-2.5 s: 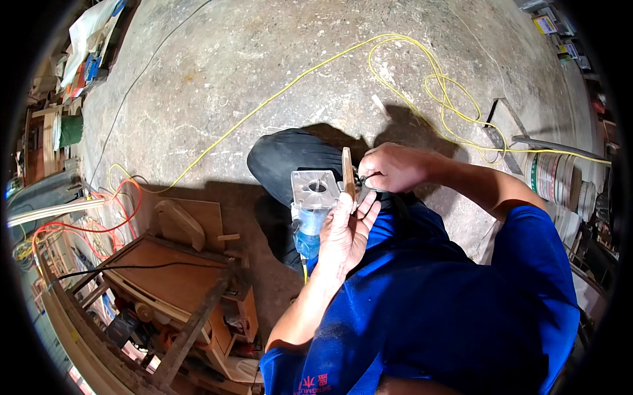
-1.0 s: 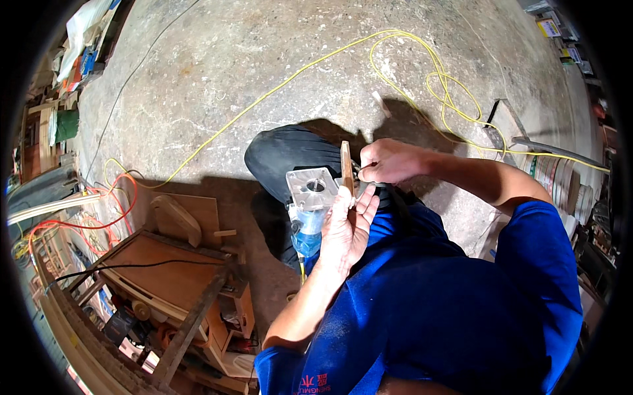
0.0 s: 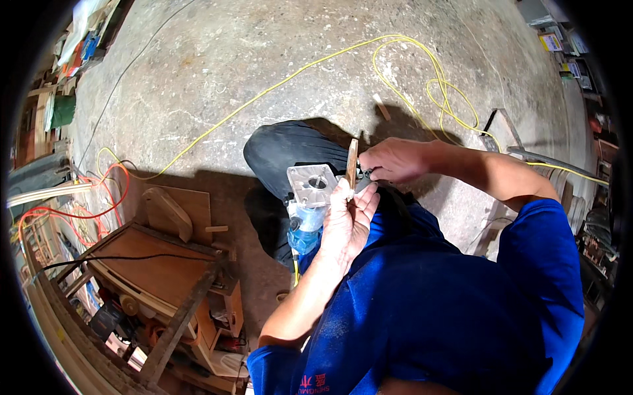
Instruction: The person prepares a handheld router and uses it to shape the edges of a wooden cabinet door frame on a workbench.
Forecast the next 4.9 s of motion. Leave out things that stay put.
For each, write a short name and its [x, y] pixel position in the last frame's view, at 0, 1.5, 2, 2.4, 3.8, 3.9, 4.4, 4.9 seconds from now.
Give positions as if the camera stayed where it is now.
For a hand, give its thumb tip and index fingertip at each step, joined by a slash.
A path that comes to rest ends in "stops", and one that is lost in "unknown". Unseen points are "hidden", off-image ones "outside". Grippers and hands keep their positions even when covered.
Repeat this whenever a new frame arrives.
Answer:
right hand: [374, 179]/[374, 169] [374, 174]/[373, 165] [367, 169]/[390, 178] [375, 171]/[375, 164] [365, 170]/[385, 178] [368, 171]/[383, 172] [368, 165]/[380, 171] [373, 171]/[370, 159]

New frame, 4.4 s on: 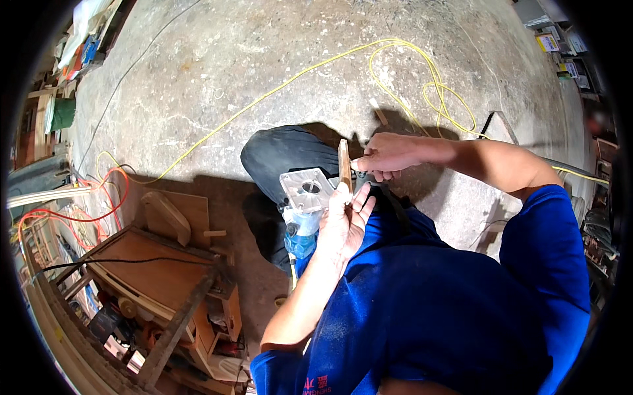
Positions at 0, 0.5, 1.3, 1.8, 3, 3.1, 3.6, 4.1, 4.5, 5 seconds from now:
blue trim router with clear base: [304, 211] [302, 211] [303, 211] [302, 212] [301, 212] [301, 212] [301, 211] [300, 211] [274, 212] [285, 213]
metal edge guide with wooden fence: [347, 170] [346, 170] [348, 171] [349, 170] [348, 171] [348, 172] [349, 171] [348, 170] [325, 178] [338, 183]
left hand: [339, 184]/[351, 182] [336, 182]/[351, 180] [338, 181]/[352, 179] [337, 181]/[352, 179] [333, 181]/[351, 179] [334, 181]/[351, 179] [334, 180]/[350, 180] [329, 181]/[350, 177] [290, 189]/[333, 176] [318, 183]/[337, 183]
right hand: [365, 170]/[377, 175] [369, 175]/[366, 163] [364, 170]/[366, 171] [371, 174]/[366, 169] [368, 175]/[367, 169] [367, 175]/[367, 170] [371, 162]/[365, 160] [370, 188]/[374, 172] [352, 195]/[367, 194] [365, 194]/[375, 185]

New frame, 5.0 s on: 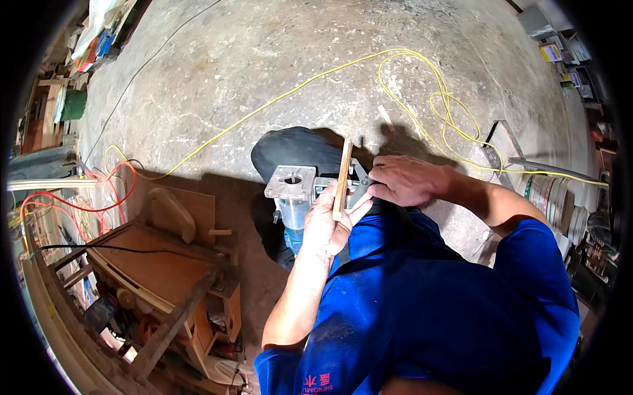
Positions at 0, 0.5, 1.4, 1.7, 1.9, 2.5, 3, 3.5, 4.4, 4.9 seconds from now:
metal edge guide with wooden fence: [347, 181] [344, 160] [332, 174] [327, 174] [326, 175] [324, 177] [332, 158] [325, 179] stops
left hand: [328, 180]/[346, 181] [339, 183]/[351, 180] [346, 187]/[353, 184] [341, 183]/[355, 184] [341, 182]/[354, 183] [341, 182]/[353, 184] [352, 188]/[352, 180] [354, 189]/[357, 184] [354, 181]/[358, 182] [355, 184]/[353, 179]
right hand: [373, 193]/[383, 185] [367, 175]/[373, 169] [368, 195]/[356, 170] [363, 197]/[355, 174] [367, 196]/[357, 172] [368, 192]/[363, 176] [373, 177]/[365, 171] [372, 184]/[362, 174] [376, 186]/[362, 175] [377, 175]/[365, 160]

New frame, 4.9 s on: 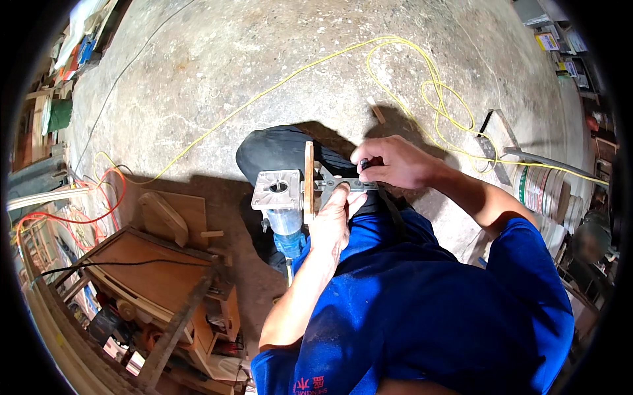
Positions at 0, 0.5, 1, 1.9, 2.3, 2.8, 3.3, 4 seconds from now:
small black locking knob: [365, 165] [359, 178] stops
right hand: [366, 177]/[353, 161] [365, 179]/[354, 173] [357, 170]/[379, 170] [369, 184]/[366, 177] [361, 178]/[357, 165] [364, 182]/[356, 172] [358, 179]/[363, 172] [362, 167]/[371, 175]

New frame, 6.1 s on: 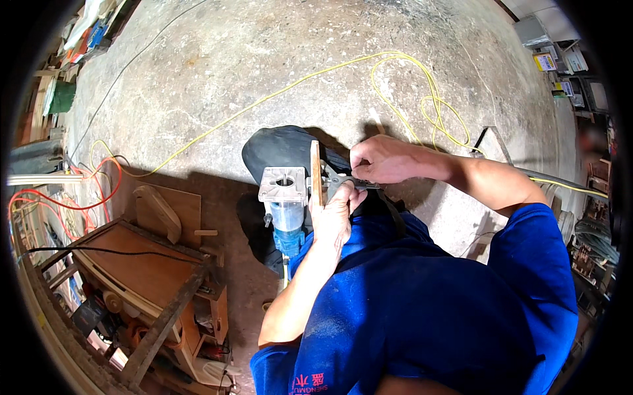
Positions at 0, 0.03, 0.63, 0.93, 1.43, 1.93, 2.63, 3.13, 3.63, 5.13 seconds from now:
left hand: [350, 183]/[347, 183] [350, 183]/[347, 183] [351, 183]/[345, 182] [351, 183]/[346, 181] [350, 183]/[346, 179] [352, 183]/[347, 178] [351, 181]/[345, 175] [350, 181]/[345, 175] [350, 180]/[344, 174] [301, 216]/[268, 192]
right hand: [354, 169]/[362, 170] [357, 169]/[365, 170] [357, 173]/[360, 170] [358, 169]/[366, 167] [362, 170]/[364, 167] [364, 181]/[377, 175] [364, 177]/[366, 169] [361, 178]/[370, 169] [378, 176]/[371, 175] [357, 191]/[347, 175]

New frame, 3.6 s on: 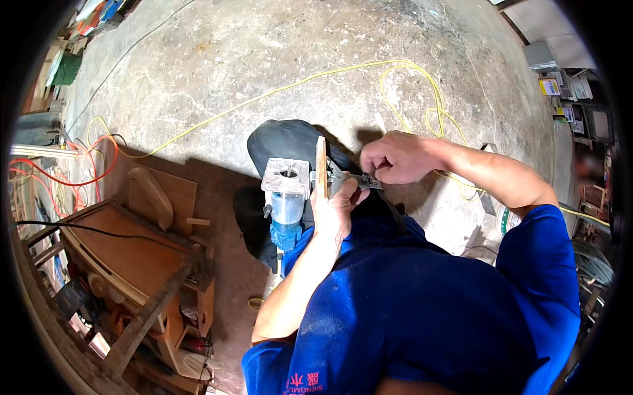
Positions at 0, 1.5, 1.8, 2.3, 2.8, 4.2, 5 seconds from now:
blue trim router with clear base: [287, 201] [283, 194] [294, 191] [273, 196] [256, 197] [242, 206] [239, 208]
metal edge guide with wooden fence: [325, 174] [323, 175] [328, 173] [308, 176] [296, 184] [283, 183] [277, 174]
small black locking knob: [367, 179] [360, 179] [359, 181] [353, 181] [355, 191] [339, 172] hidden
left hand: [355, 180]/[349, 174] [302, 212]/[270, 185] [310, 216]/[284, 190] [299, 214]/[262, 187] [284, 218]/[240, 194] [275, 221]/[229, 201] [278, 215]/[219, 195]
right hand: [384, 179]/[376, 177] [361, 192]/[351, 175] [363, 194]/[353, 174] [360, 198]/[342, 168] [361, 176]/[350, 175] [346, 186]/[336, 164] [354, 196]/[365, 163]

